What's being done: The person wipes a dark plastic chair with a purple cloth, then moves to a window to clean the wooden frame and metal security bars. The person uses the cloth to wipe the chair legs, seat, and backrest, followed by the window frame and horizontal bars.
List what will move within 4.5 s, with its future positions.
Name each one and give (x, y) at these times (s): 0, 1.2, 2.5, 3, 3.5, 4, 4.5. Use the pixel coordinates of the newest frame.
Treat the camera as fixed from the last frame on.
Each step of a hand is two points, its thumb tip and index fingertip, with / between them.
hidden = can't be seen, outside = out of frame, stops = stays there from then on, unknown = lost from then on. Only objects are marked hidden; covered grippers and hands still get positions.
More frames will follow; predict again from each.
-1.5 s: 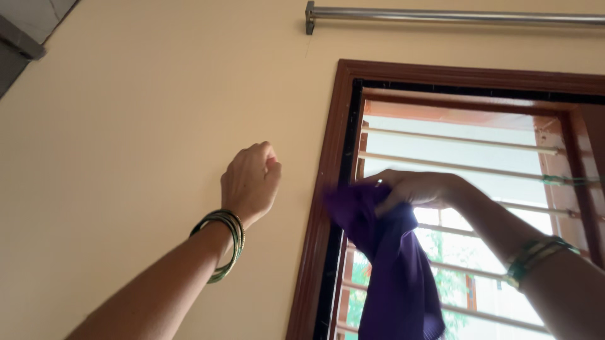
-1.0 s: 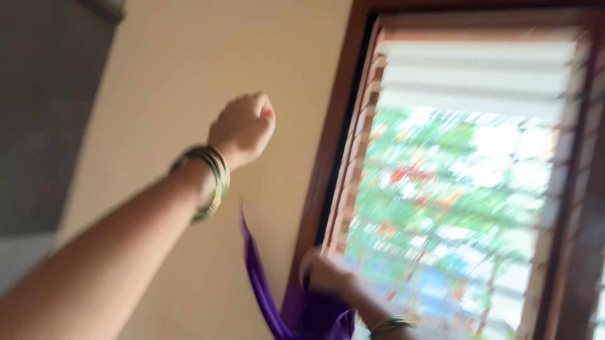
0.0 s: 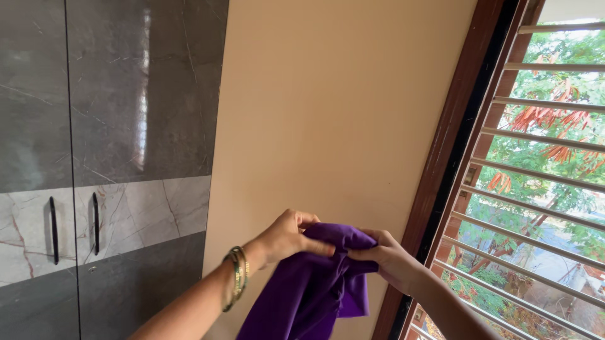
purple cloth: (312, 283) (390, 238) outside outside outside outside outside
left hand: (329, 254)/(328, 240) (405, 207)/(413, 199) outside outside outside outside outside
right hand: (354, 242)/(344, 238) (386, 263)/(414, 197) outside outside outside unknown

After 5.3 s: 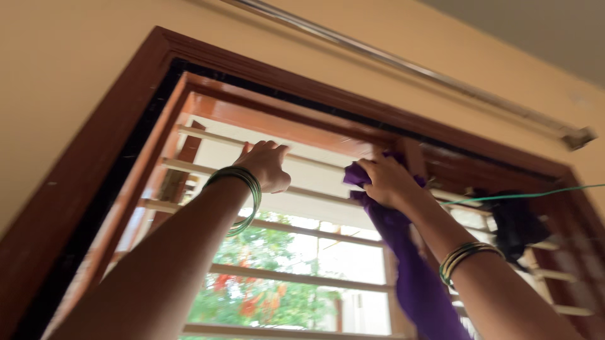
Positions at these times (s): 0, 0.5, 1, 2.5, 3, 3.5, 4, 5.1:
purple cloth: (402, 241) (283, 131) (380, 194) (362, 184) (388, 240) (224, 170) (255, 206) (204, 214)
left hand: (277, 188)/(285, 144) (218, 182)/(225, 120) (205, 174)/(235, 115) (185, 173)/(221, 95) (189, 169)/(228, 97) (183, 158)/(203, 123) (170, 168)/(204, 144) (154, 187)/(156, 139)
right hand: (362, 179)/(355, 161) (235, 131)/(235, 106) (373, 155)/(373, 144) (305, 161)/(301, 163) (359, 177)/(353, 166) (223, 137)/(228, 113) (274, 213)/(260, 202) (185, 151)/(186, 139)

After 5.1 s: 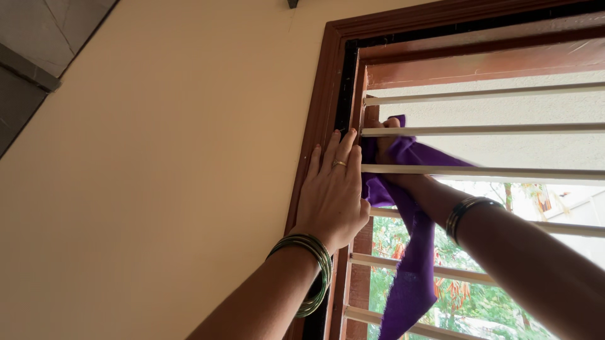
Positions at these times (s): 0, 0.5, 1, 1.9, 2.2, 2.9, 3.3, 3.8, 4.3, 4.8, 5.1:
purple cloth: (411, 217) (436, 250) (405, 231) (404, 218) (409, 218) (441, 239) (486, 290) (446, 281) outside outside (550, 324)
left hand: (358, 199)/(352, 146) (361, 198)/(363, 144) (364, 199)/(368, 152) (369, 198)/(367, 151) (378, 198)/(390, 127) (387, 209)/(405, 114) (380, 207)/(406, 121) (374, 210)/(403, 124) (378, 220)/(413, 128) (421, 250)/(457, 171) (452, 258)/(434, 190)
right hand: (379, 148)/(377, 134) (426, 210)/(406, 202) (411, 163)/(403, 173) (385, 165)/(379, 160) (388, 150)/(378, 135) (427, 186)/(408, 160) (459, 225)/(466, 233) (428, 219)/(405, 197) (462, 248)/(461, 248) outside outside

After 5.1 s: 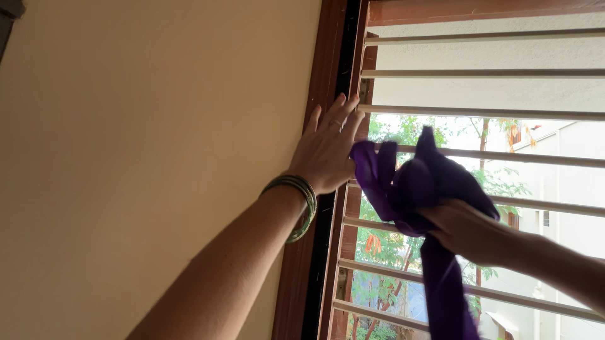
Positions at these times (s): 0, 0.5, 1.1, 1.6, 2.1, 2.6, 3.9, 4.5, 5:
purple cloth: (423, 189) (380, 162) (398, 231) outside outside outside outside (337, 333) (335, 335)
left hand: (370, 152)/(361, 106) (329, 170)/(350, 128) (333, 172)/(360, 129) (347, 246)/(370, 223) (326, 279)/(326, 241) (302, 280)/(316, 240) (307, 277)/(318, 238) (312, 280)/(323, 238) (313, 280)/(323, 237)
right hand: (431, 232)/(416, 221) (358, 203)/(360, 201) (422, 222)/(412, 205) (518, 310)/(524, 301) (330, 295)/(335, 257) (331, 302)/(321, 300) (332, 286)/(317, 273) (343, 276)/(334, 267) (348, 289)/(325, 274)

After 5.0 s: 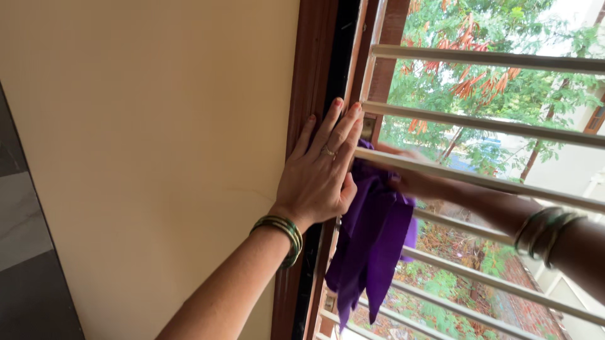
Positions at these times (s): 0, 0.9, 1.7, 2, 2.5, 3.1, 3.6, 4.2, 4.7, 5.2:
purple cloth: (372, 225) (398, 241) outside outside outside outside outside outside outside outside
left hand: (341, 171)/(358, 113) (340, 186)/(356, 133) (322, 287)/(334, 250) (315, 317)/(324, 282) outside/(315, 310) (294, 338)/(319, 305) (298, 336)/(319, 306) (296, 338)/(318, 308) outside/(325, 315) outside
right hand: (395, 179)/(367, 160) (440, 223)/(416, 215) outside outside outside/(370, 332) (326, 298)/(331, 291) (334, 312)/(328, 308) (331, 331)/(325, 322) outside outside

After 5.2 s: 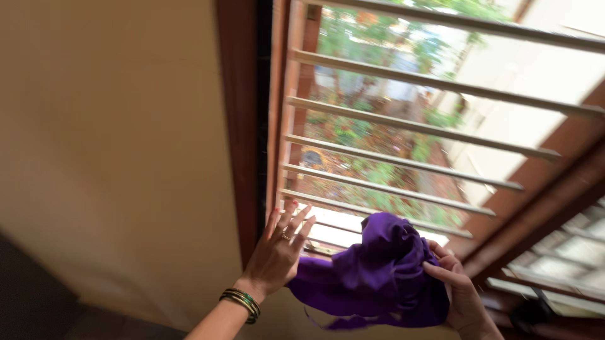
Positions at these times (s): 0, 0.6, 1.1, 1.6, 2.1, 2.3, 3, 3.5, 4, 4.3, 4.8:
purple cloth: (378, 274) outside outside outside outside outside outside outside outside outside outside
left hand: (294, 244)/(313, 216) outside outside outside outside outside outside outside outside unknown
right hand: (428, 265)/(417, 244) outside outside outside outside outside outside outside outside unknown

